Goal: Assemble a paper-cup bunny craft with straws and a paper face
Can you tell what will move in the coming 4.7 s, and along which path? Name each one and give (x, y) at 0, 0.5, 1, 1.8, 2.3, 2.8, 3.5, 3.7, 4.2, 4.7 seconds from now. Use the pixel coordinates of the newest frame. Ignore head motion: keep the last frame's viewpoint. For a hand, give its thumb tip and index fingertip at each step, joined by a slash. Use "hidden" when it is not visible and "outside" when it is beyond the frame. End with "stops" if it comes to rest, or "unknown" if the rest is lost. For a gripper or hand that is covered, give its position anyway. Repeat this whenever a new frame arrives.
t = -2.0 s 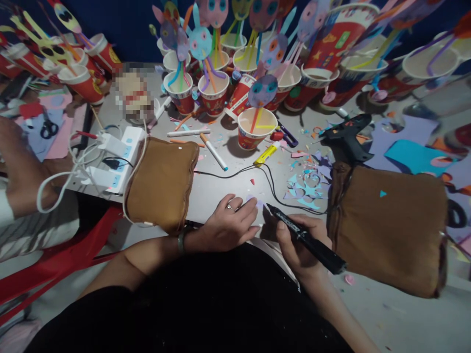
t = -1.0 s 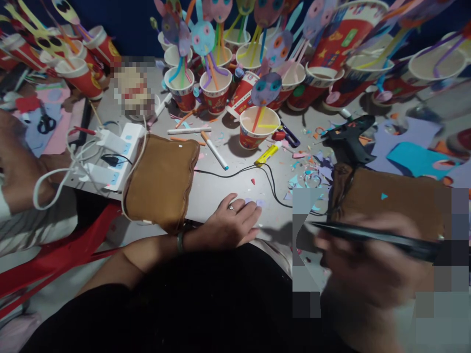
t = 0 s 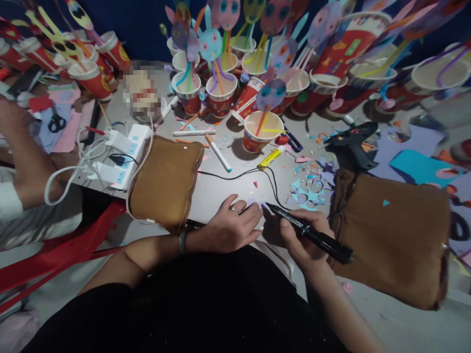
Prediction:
black marker: (309, 233) (342, 239) (325, 183) (274, 162) (303, 162) (280, 205) (279, 202) (269, 199) (272, 197) hidden
small lilac paper circle: (263, 205) (265, 181) stops
yellow glue tube: (270, 158) (270, 158) (270, 158) (265, 158) (289, 150) stops
left hand: (259, 230)/(262, 209) (262, 240)/(259, 209) (273, 224)/(262, 195) (254, 139)/(249, 141) (245, 136)/(238, 129) (248, 182)/(250, 182) (246, 185)/(255, 182) (245, 183)/(250, 182) (247, 186)/(254, 184) (247, 187)/(255, 185)
right hand: (278, 221)/(287, 213) (299, 217)/(312, 210) (304, 176)/(299, 157) (281, 160)/(273, 146) (305, 162)/(300, 147) (287, 205)/(272, 201) (278, 201)/(270, 193) (268, 199)/(262, 195) (271, 197)/(264, 189) unknown

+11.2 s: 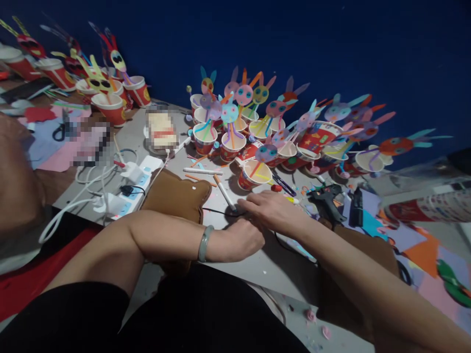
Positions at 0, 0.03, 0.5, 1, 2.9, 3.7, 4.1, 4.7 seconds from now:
white marker with blue end: (224, 192) (224, 192) (230, 184) (358, 226) (356, 254) (290, 224) (277, 223) (279, 222)
left hand: (252, 232)/(253, 231) (253, 233)/(253, 231) (252, 230)/(252, 226) (252, 222)/(261, 210) (259, 236)/(257, 235) (259, 231)/(259, 228) (262, 234)/(264, 229) (261, 237)/(261, 231)
right hand: (249, 208)/(244, 207) (245, 205)/(239, 205) (235, 202)/(233, 203) (347, 220)/(351, 221) (352, 254)/(346, 237) (283, 235)/(272, 219) (275, 237)/(260, 218) (274, 233)/(262, 219)

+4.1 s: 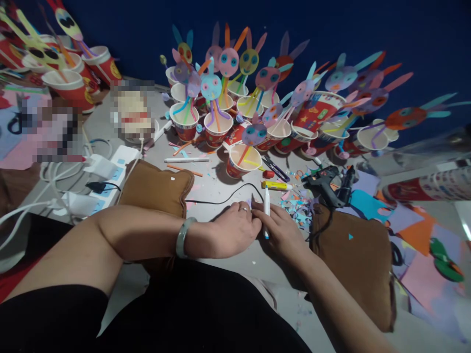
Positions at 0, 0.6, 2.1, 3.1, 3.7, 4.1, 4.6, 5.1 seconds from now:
white marker with blue end: (266, 211) (269, 210) (275, 214) (277, 214) (279, 215) (278, 215) (277, 214) (296, 217)
left hand: (250, 225)/(252, 218) (249, 227)/(249, 220) (249, 228)/(248, 220) (248, 228)/(247, 221) stops
right hand: (265, 225)/(248, 208) (263, 221)/(249, 209) (262, 211)/(262, 209) (264, 209)/(265, 208) (265, 209)/(267, 209) (264, 209)/(266, 210) (263, 208)/(265, 208) (281, 207)/(284, 206)

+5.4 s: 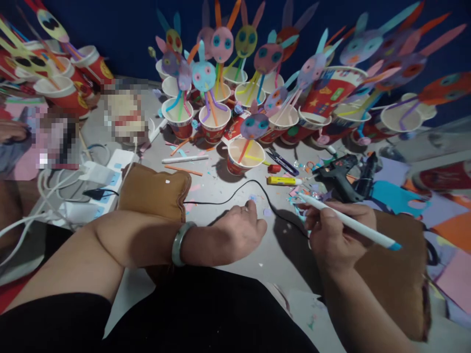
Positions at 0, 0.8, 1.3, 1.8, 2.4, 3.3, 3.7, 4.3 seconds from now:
white marker with blue end: (347, 222) (316, 222) (301, 227) stops
left hand: (250, 228)/(250, 221) (258, 239)/(254, 234) (260, 240)/(257, 232) (261, 239)/(258, 231) stops
right hand: (322, 208)/(329, 208) (296, 212)/(298, 212) (284, 218)/(285, 218) stops

